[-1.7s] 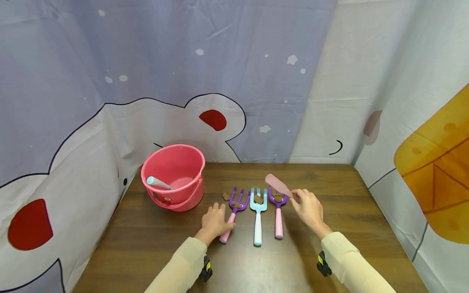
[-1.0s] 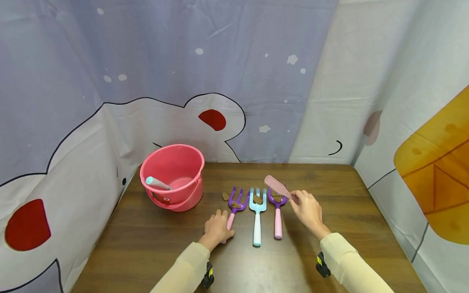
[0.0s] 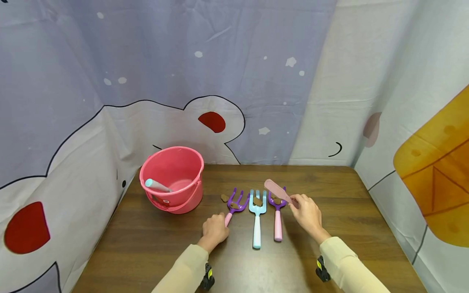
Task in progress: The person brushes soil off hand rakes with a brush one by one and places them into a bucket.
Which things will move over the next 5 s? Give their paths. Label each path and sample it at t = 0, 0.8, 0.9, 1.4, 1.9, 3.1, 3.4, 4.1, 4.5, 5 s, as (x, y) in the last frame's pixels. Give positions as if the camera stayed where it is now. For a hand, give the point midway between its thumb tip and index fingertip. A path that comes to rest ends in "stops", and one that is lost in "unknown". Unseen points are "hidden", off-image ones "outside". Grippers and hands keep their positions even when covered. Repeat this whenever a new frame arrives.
purple hand rake with pink handle: (230, 214) (225, 206) (225, 205) (226, 204) (229, 206) (237, 208) (238, 207) (236, 204) (234, 204) (231, 205)
pink brush: (280, 192) (280, 192) (279, 192) (277, 190) (273, 189) (250, 197) (249, 199) (251, 200) (253, 200) (262, 196)
left hand: (224, 224) (219, 215) (218, 214) (217, 213) (220, 214) (227, 214) (228, 214) (226, 212) (224, 211) (220, 212)
right hand: (289, 201) (289, 201) (288, 200) (286, 199) (281, 196) (260, 203) (259, 204) (261, 205) (264, 205) (271, 202)

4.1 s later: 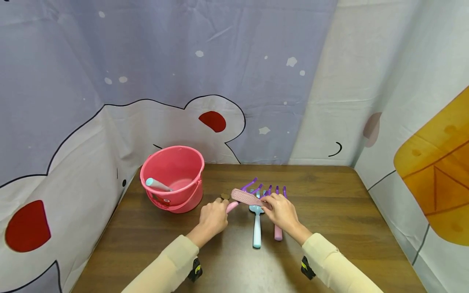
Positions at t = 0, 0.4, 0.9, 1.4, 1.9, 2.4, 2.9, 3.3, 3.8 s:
pink brush: (251, 199) (254, 199) (262, 196) (264, 193) (248, 201) (252, 199) (258, 195) (262, 191) (274, 185)
right hand: (261, 204) (264, 204) (272, 201) (273, 199) (259, 205) (262, 204) (268, 202) (271, 197) (281, 194)

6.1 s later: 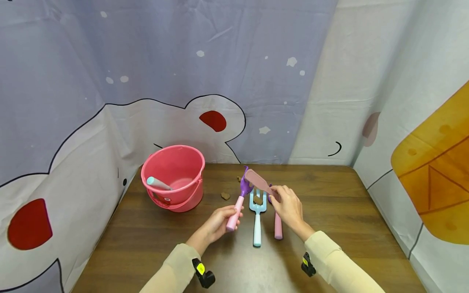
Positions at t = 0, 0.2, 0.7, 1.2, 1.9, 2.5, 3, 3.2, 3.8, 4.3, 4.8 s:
purple hand rake with pink handle: (241, 198) (241, 198) (241, 198) (243, 202) (245, 204) (241, 202) (242, 201) (242, 201) (242, 204) (239, 203) (232, 195)
pink brush: (262, 184) (257, 186) (252, 190) (262, 185) (271, 180) (260, 187) (255, 191) (258, 189) (267, 183) (274, 182) (276, 186)
left hand: (239, 208) (239, 207) (240, 208) (240, 211) (241, 213) (238, 210) (239, 211) (239, 211) (239, 214) (235, 212) (226, 204)
right hand: (269, 192) (265, 194) (261, 197) (269, 194) (278, 189) (268, 195) (263, 199) (266, 197) (274, 192) (280, 192) (284, 194)

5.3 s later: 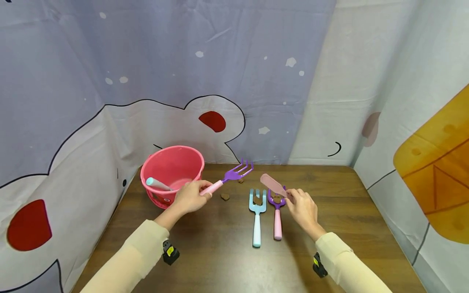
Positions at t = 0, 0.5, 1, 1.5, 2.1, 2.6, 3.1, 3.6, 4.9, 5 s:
purple hand rake with pink handle: (221, 183) (207, 171) (187, 162) (170, 162) (168, 167) (172, 173) (172, 180) (165, 187) stops
left hand: (213, 190) (198, 177) (176, 167) (160, 167) (159, 171) (165, 176) (169, 178) (168, 168) (214, 172) (216, 175)

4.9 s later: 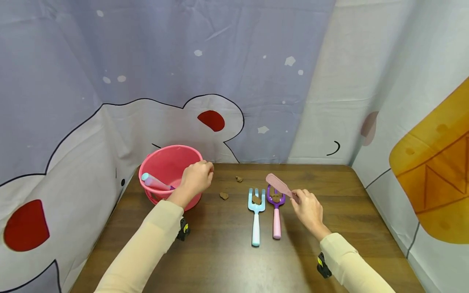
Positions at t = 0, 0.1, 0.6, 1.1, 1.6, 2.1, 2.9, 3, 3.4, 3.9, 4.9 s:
light blue hand rake: (256, 215) (256, 215) (256, 215) (256, 215) (256, 215) (256, 215) (252, 214) (250, 213) (245, 213) (241, 212) (230, 205)
left hand: (212, 172) (215, 175) (228, 188) (237, 199) (249, 209) (257, 222) (248, 222) (246, 222) (239, 221) (233, 221) (222, 214)

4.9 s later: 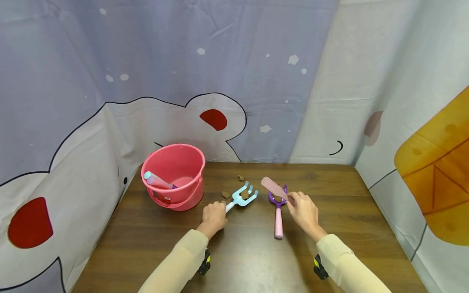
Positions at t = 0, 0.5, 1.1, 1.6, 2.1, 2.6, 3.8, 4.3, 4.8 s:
pink brush: (278, 190) (270, 189) (261, 190) (253, 194) (254, 194) (257, 194) (266, 188) (270, 189) (264, 186)
right hand: (286, 198) (279, 198) (269, 198) (263, 201) (264, 202) (266, 201) (275, 196) (279, 195) (272, 193)

